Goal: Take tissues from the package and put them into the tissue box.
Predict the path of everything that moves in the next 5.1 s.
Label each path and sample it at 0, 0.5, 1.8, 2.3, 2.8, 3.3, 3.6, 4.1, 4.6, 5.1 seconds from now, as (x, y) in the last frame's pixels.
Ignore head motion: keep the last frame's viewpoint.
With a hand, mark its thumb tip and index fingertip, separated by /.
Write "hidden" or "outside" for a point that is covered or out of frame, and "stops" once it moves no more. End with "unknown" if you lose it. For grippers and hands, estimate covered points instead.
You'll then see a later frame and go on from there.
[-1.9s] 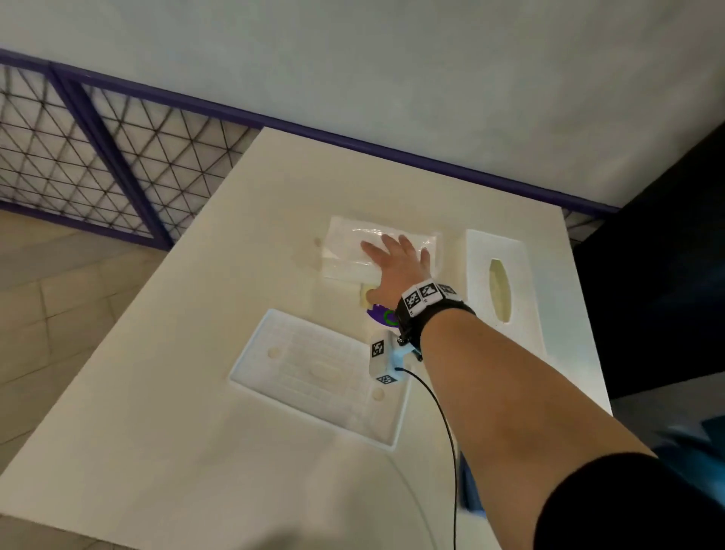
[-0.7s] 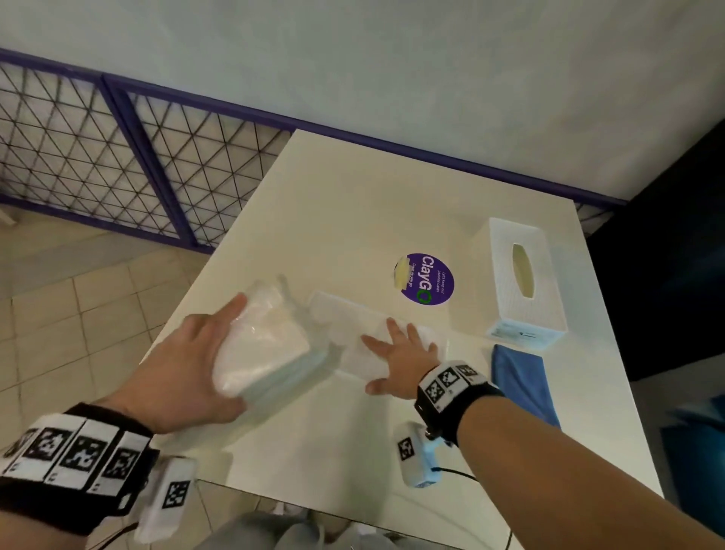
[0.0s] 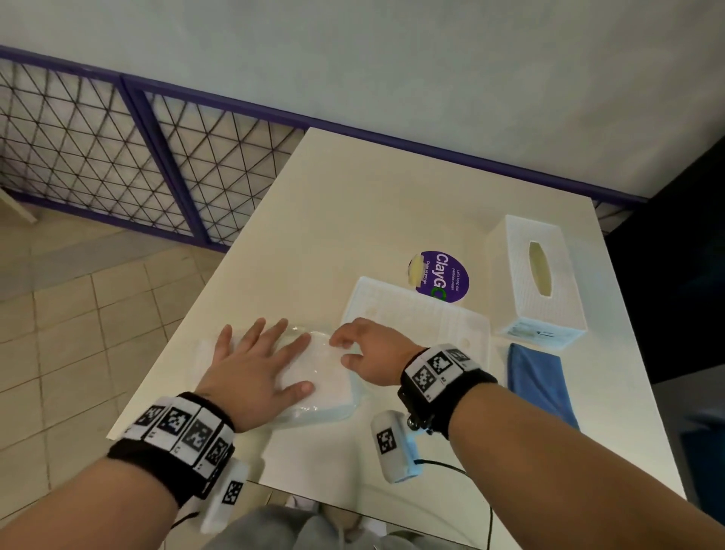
clear plastic tissue package: (289, 376) (287, 381) (279, 380) (279, 381) (279, 379) (212, 356) stops
stack of white tissues: hidden hidden hidden (332, 363) (363, 347) (431, 294) (419, 290) (438, 298) (423, 313) (426, 312)
left hand: (314, 379)/(308, 328) (301, 382)/(296, 331) (300, 383)/(290, 338) (318, 424)/(293, 336) (285, 431)/(283, 324) (341, 311)/(309, 272) (320, 274)/(393, 298) (392, 286)/(392, 265) (373, 320)/(378, 283) (382, 305)/(371, 283)
right hand: (344, 354)/(330, 341) (362, 372)/(360, 379) (320, 345)/(326, 365) (328, 345)/(340, 360) (373, 325)/(380, 307) (466, 270)/(463, 252) (483, 267)/(478, 260) (474, 317)/(490, 298) (461, 337)/(477, 314) (471, 329)/(486, 314)

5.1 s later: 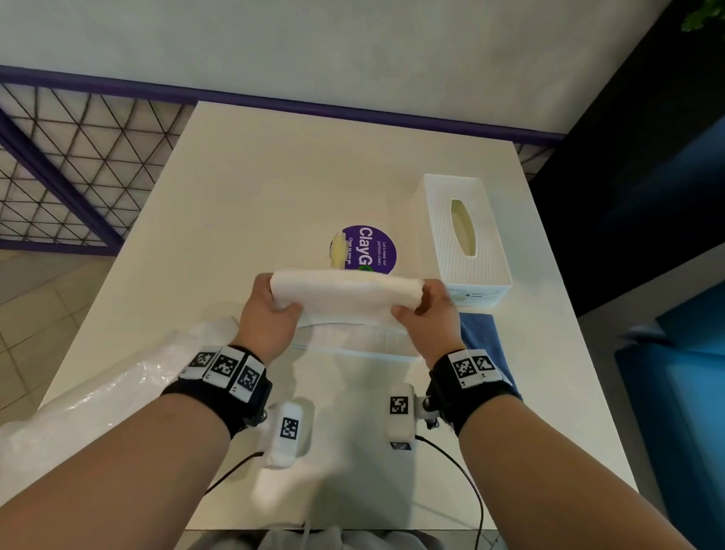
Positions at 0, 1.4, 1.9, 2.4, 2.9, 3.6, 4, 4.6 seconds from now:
clear plastic tissue package: (108, 391) (166, 395) (160, 405) (158, 403) (142, 412) (155, 409) (74, 413) (74, 413)
stack of white tissues: (347, 297) (337, 321) stops
stack of white tissues: hidden hidden hidden hidden (158, 398) (195, 347) (296, 257) (339, 288)
left hand: (296, 300)/(281, 277) (185, 453)/(149, 333) (154, 414)/(119, 330) (177, 484)/(153, 353) (184, 479)/(136, 348) (204, 432)/(128, 323) (255, 288)/(236, 230) (290, 304)/(288, 268)
right hand: (396, 306)/(410, 287) (205, 360)/(224, 363) (206, 368)/(216, 362) (182, 379)/(214, 378) (172, 387)/(190, 387) (216, 301)/(227, 281) (354, 239)/(355, 223) (387, 314)/(391, 267)

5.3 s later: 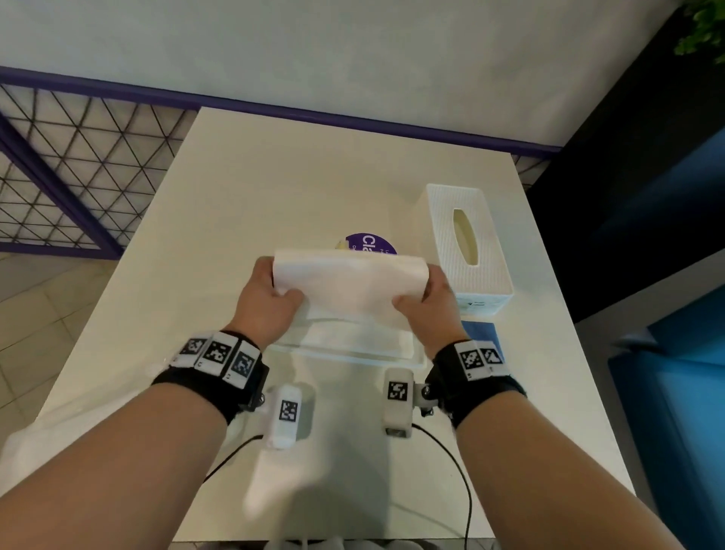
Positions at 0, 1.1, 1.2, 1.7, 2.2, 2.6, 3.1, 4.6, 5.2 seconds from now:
clear plastic tissue package: (74, 425) (211, 394) (181, 406) (117, 438) (84, 463) (57, 474) (41, 474) stops
stack of white tissues: (350, 286) (343, 323) (343, 323) (343, 323) (343, 323) (343, 323) (343, 323) (343, 323) hidden
stack of white tissues: hidden hidden hidden hidden hidden (173, 399) (255, 281) (352, 288) (350, 308)
left hand: (296, 290)/(284, 264) (215, 405)/(198, 308) (184, 454)/(169, 330) (183, 478)/(146, 356) (188, 476)/(130, 359) (185, 481)/(116, 362) (183, 330)/(133, 271) (299, 276)/(281, 256) (297, 294)/(277, 279)
right hand: (399, 300)/(410, 269) (278, 326)/(264, 319) (237, 355)/(216, 355) (181, 412)/(192, 387) (172, 400)/(186, 393) (178, 394)/(196, 388) (291, 239)/(281, 211) (408, 289)/(426, 264) (399, 308)/(421, 287)

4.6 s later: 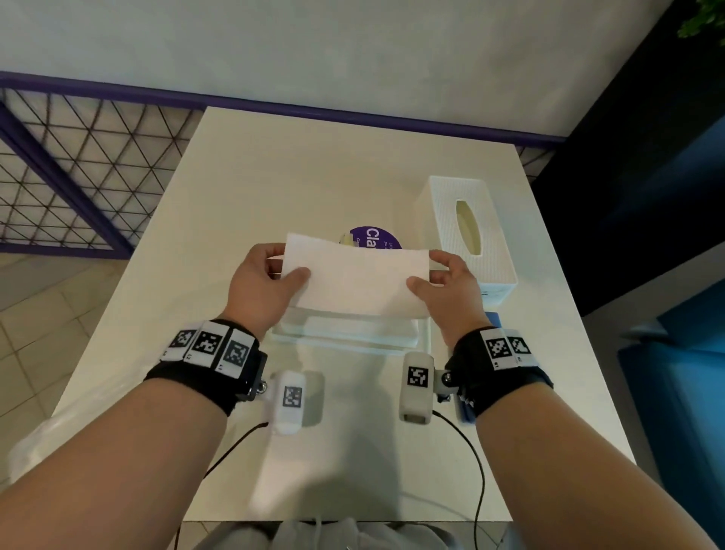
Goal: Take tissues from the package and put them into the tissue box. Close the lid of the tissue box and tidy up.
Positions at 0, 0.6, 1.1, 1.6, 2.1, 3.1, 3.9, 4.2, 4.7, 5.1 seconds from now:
clear plastic tissue package: (68, 425) (68, 425) (68, 425) (68, 425) (170, 372) (164, 307) stops
white slotted tissue box cover: (468, 236) (468, 236) (468, 236) (468, 236) (461, 227) (341, 298) (352, 308) (354, 307) stops
stack of white tissues: (356, 278) (354, 299) (350, 303) (349, 310) (349, 310) hidden hidden hidden hidden hidden
left hand: (303, 267)/(286, 248) (302, 285)/(283, 271) (270, 296)/(276, 299) (289, 315)/(271, 279) (202, 396)/(174, 330) (256, 275)/(254, 256) (275, 304)/(268, 284) (284, 306)/(285, 270) (284, 303)/(292, 267) (279, 306)/(294, 267)
right hand: (411, 278)/(428, 254) (402, 298)/(424, 277) (405, 292)/(419, 286) (417, 280)/(428, 276) (437, 261)/(459, 231) (400, 334)/(357, 294) (425, 296)/(435, 274) (421, 315)/(440, 287) (432, 303)/(441, 271) (429, 311)/(441, 269)

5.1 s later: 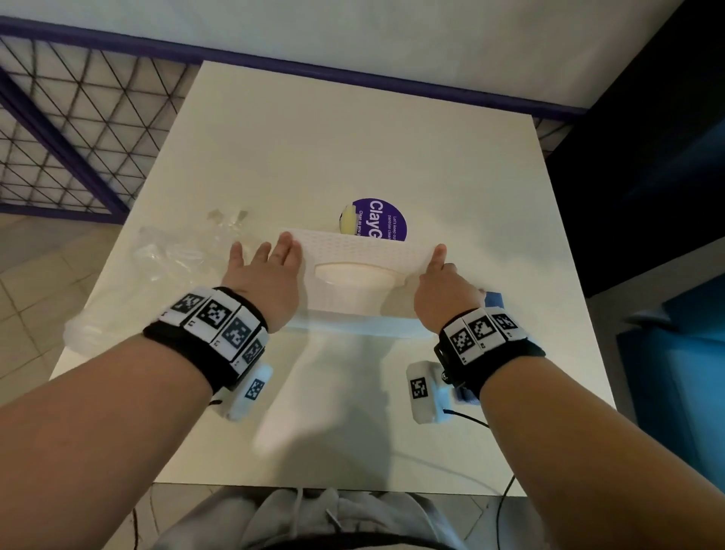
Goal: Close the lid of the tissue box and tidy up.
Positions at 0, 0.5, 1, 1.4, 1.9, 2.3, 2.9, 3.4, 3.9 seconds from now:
clear plastic tissue package: (159, 272) (159, 272) (159, 272) (159, 272) (159, 272) (159, 272) (175, 275) (159, 315) (305, 291)
white slotted tissue box cover: (359, 282) (359, 279) (359, 277) (358, 277) (350, 274) (360, 250) (363, 244) stops
left hand: (277, 279)/(293, 238) (270, 285)/(293, 238) (269, 288)/(291, 237) (270, 289)/(292, 238) (287, 274)/(281, 238) (292, 267)/(290, 251) (130, 268)/(100, 255) (123, 312)/(133, 304) (256, 290)/(263, 270)
right hand: (431, 289)/(446, 246) (365, 273)/(374, 243) (354, 271)/(360, 263) (351, 265)/(352, 267) (395, 239)/(394, 227) (411, 269)/(432, 241) (191, 293)/(237, 298) (182, 288)/(201, 294) (357, 281)/(342, 251)

